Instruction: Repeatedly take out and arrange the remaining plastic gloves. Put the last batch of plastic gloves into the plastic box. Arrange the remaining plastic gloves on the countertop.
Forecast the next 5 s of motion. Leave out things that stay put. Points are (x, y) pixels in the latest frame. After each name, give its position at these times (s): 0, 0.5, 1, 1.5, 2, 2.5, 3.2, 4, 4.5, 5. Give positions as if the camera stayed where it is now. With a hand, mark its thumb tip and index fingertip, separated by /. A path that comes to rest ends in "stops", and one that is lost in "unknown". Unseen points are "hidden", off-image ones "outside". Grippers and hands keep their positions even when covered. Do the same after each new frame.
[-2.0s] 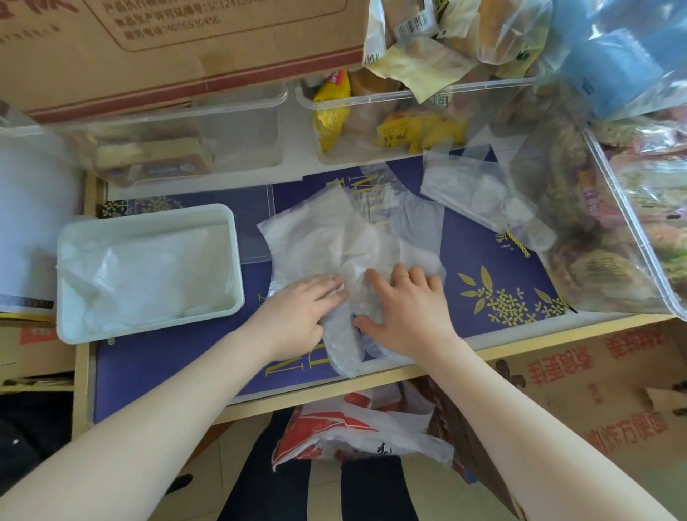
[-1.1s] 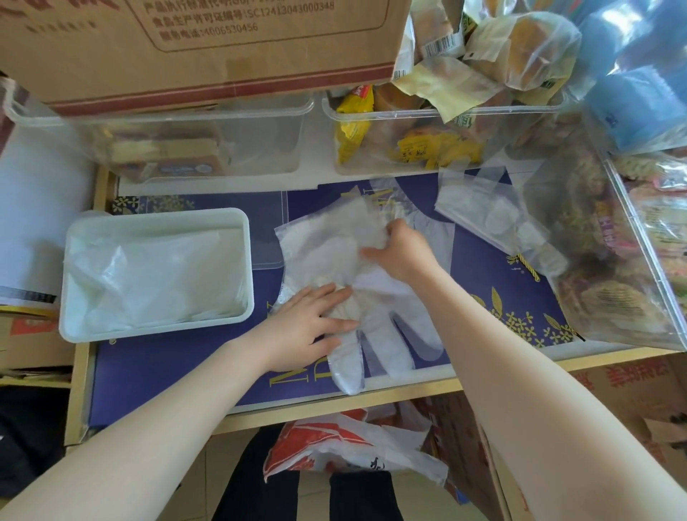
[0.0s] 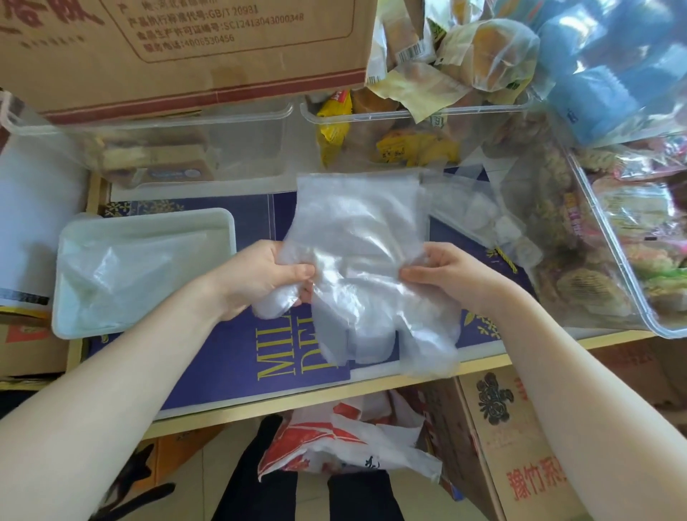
stack of clear plastic gloves: (360, 269) (282, 280) (170, 282) (143, 271) (163, 278) (163, 279) (157, 282) (173, 267) (159, 273) (159, 273)
clear plastic glove: (377, 241) (377, 241) (377, 241) (377, 241) (377, 241) (377, 241) (377, 241) (377, 241) (382, 243) (421, 276)
white rectangular plastic box: (144, 272) (144, 272) (144, 272) (144, 272) (144, 272) (144, 272) (160, 278) stops
left hand: (316, 274)/(323, 278) (172, 278)/(187, 260) (123, 266)/(124, 257) (96, 253)/(57, 219) (123, 299)/(127, 279) (125, 285)/(135, 273) (100, 302)/(107, 290) (179, 302)/(151, 277) (316, 278)/(319, 265) (444, 261)/(438, 227)
right hand: (398, 271)/(397, 271) (357, 243)/(356, 243) (208, 236)/(218, 231) (211, 245)/(198, 222) (228, 269)/(222, 270) (226, 282)/(205, 246) (196, 296)/(208, 285) (304, 260)/(306, 245) (393, 260)/(428, 249) (428, 265)/(425, 280)

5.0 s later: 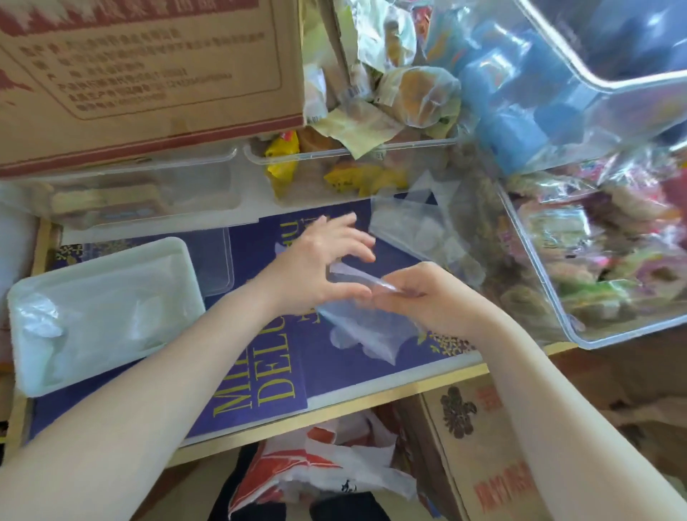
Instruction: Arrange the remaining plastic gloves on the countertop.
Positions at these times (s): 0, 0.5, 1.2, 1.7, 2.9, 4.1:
clear plastic glove: (360, 306) (339, 317) (345, 312) (256, 340) stops
clear plastic glove: (424, 234) (410, 224) (380, 229) (312, 300) (302, 294) (260, 330)
clear plastic glove: (424, 234) (410, 224) (380, 229) (312, 300) (366, 281) (351, 297)
left hand: (377, 292)/(376, 257) (294, 268)/(295, 276) (333, 290)/(328, 267) (310, 278)/(317, 276) (288, 281)/(289, 293) (267, 309)/(265, 310)
right hand: (367, 294)/(366, 309) (405, 247)/(417, 227) (393, 242)/(394, 251) (391, 272)/(383, 248) (372, 269)/(352, 264) (375, 313)/(365, 321)

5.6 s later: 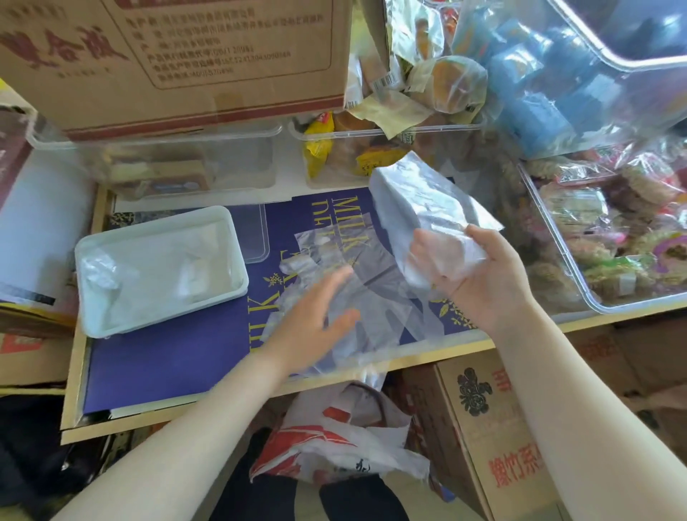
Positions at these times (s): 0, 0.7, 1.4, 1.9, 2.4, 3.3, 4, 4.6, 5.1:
clear plastic glove: (333, 322) (315, 352) (315, 352) (315, 352) (315, 352) (331, 329) (331, 319) (397, 317) (323, 323)
clear plastic glove: (427, 220) (358, 316) (384, 313) (377, 285) (328, 289) (339, 315) (335, 308) (396, 312) (325, 320)
left hand: (366, 309)/(354, 264) (337, 313)/(342, 313) (321, 279)/(328, 268) (329, 279)/(338, 293) (296, 282)/(289, 286) (339, 346)/(341, 303) (342, 332)/(330, 290) (370, 317)/(378, 291) (312, 294)/(315, 302)
right hand: (460, 230)/(425, 230) (414, 239)/(377, 277) (452, 296)/(439, 306) (412, 254)/(400, 263) (382, 282)/(376, 297) (394, 331)/(403, 382) (379, 328)/(386, 330) (426, 308)/(436, 300) (371, 250)/(358, 264)

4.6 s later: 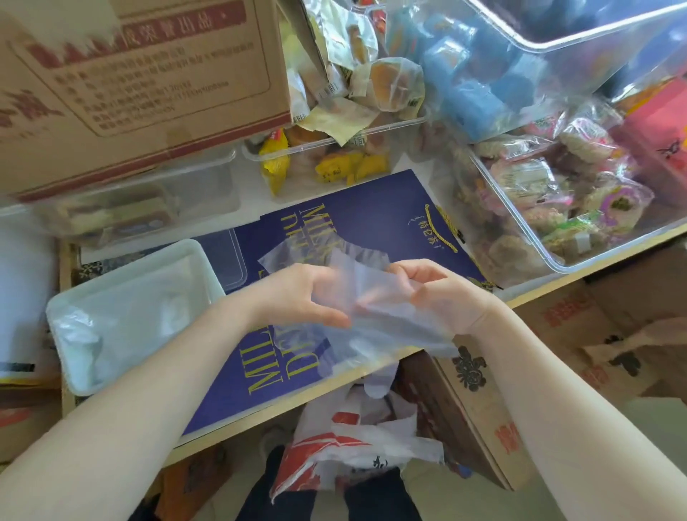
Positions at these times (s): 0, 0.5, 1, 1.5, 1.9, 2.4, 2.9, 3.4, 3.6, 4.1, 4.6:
clear plastic glove: (311, 256) (311, 256) (311, 256) (294, 275) (319, 235) (329, 202) (213, 285) (217, 297) (231, 285) (244, 266) (249, 265)
clear plastic glove: (376, 317) (309, 335) (255, 327) (235, 325) (221, 285) (227, 252) (268, 301) (290, 303) (295, 296) (303, 284) (304, 283)
clear plastic glove: (376, 312) (311, 332) (262, 329) (241, 327) (228, 287) (234, 254) (275, 300) (300, 303) (305, 296) (312, 286) (313, 285)
left hand: (354, 321)/(357, 294) (294, 310)/(298, 316) (236, 300)/(240, 297) (207, 291)/(223, 302) (202, 258)/(226, 253) (220, 234)/(237, 215) (240, 260)/(264, 258) (266, 267)/(303, 261) (239, 229)/(305, 253) (275, 255)/(306, 263) (292, 270)/(310, 271)
right hand: (403, 302)/(410, 293) (343, 256)/(335, 271) (282, 277)/(286, 284) (325, 258)/(342, 248) (367, 196)/(347, 214) (395, 172)/(369, 177) (319, 228)/(317, 238) (325, 242)/(340, 260) (333, 237)/(344, 243) (332, 226)/(350, 233) (337, 220)/(346, 223)

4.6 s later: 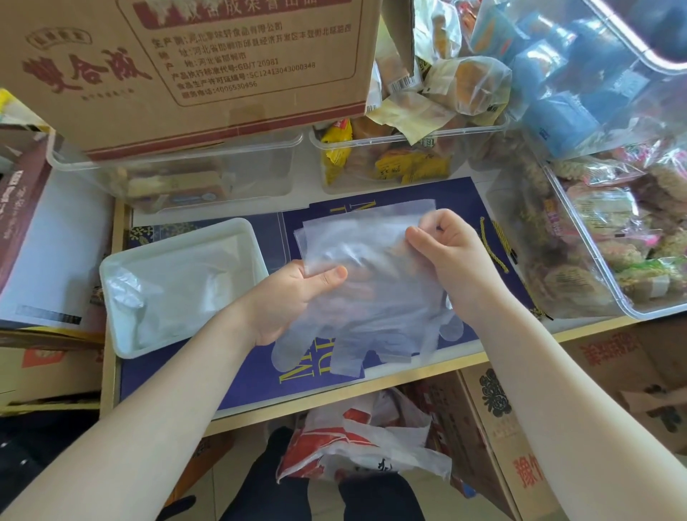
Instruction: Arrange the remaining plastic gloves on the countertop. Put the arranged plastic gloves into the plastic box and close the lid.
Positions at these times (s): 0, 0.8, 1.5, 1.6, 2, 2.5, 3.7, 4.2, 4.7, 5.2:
clear plastic glove: (370, 285) (357, 286) (317, 312) (315, 309) (253, 300) (184, 280) (188, 276) (206, 291) (246, 288) (239, 283)
clear plastic glove: (370, 290) (357, 288) (319, 312) (318, 308) (259, 299) (192, 280) (198, 277) (211, 292) (249, 289) (244, 284)
clear plastic glove: (370, 290) (357, 288) (319, 312) (318, 308) (259, 299) (192, 280) (198, 277) (211, 292) (249, 289) (244, 284)
white rectangular plastic box: (184, 288) (184, 288) (184, 288) (184, 288) (184, 288) (184, 288) (192, 280) (207, 293) (244, 289) (247, 283)
clear plastic lid: (268, 236) (268, 236) (268, 236) (268, 236) (268, 236) (268, 236) (268, 236) (267, 227) (360, 196) (285, 261)
left hand: (354, 272)/(370, 274) (310, 298)/(330, 297) (232, 305)/(239, 313) (224, 299)/(237, 305) (217, 278)/(188, 291) (166, 305)/(147, 271) (175, 292)/(186, 269) (227, 316)/(217, 270) (275, 303)/(262, 260) (209, 277)/(215, 251)
right hand: (404, 225)/(413, 230) (396, 287)/(392, 283) (378, 265)/(364, 274) (375, 253)/(361, 270) (285, 286)/(297, 256) (216, 277)/(224, 244) (294, 241)/(304, 227) (303, 239)/(310, 233) (410, 197)/(404, 185) (256, 288)/(253, 253)

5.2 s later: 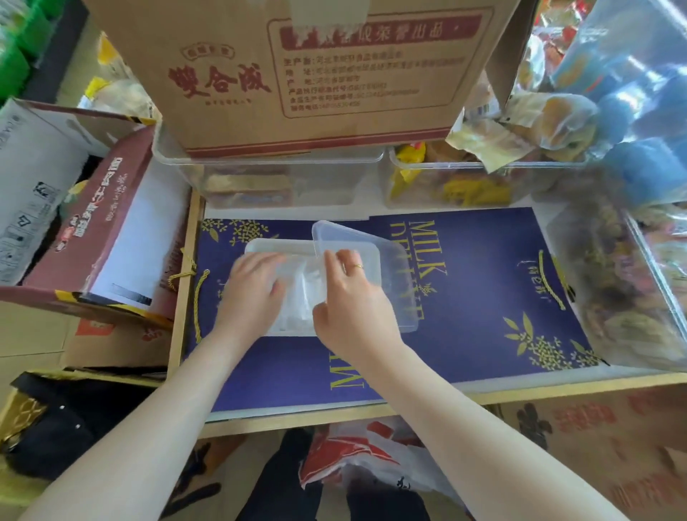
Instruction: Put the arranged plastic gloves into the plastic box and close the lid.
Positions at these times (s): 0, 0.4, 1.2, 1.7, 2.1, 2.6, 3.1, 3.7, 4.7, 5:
white rectangular plastic box: (309, 288) (316, 290) (325, 297) (323, 307) (320, 305) (337, 295) (322, 261) (314, 263) (303, 338) (298, 310)
clear plastic lid: (365, 275) (311, 287) (319, 293) (317, 302) (315, 302) (332, 294) (318, 261) (310, 263) (296, 339) (291, 308)
left hand: (275, 278)/(282, 253) (244, 277)/(264, 268) (268, 237)/(267, 246) (282, 242)/(279, 256) (253, 287)/(258, 302) (302, 330)/(296, 272) (282, 292)/(273, 262) (294, 300)/(284, 274) (278, 274)/(276, 283) (251, 260)/(244, 259)
right hand: (330, 297)/(330, 262) (250, 305)/(254, 261) (361, 236)/(371, 249) (338, 249)/(354, 259) (384, 279)/(385, 311) (409, 269)/(395, 288) (363, 286)/(371, 269) (330, 299)/(358, 274) (329, 270)/(339, 282) (329, 248)/(348, 263)

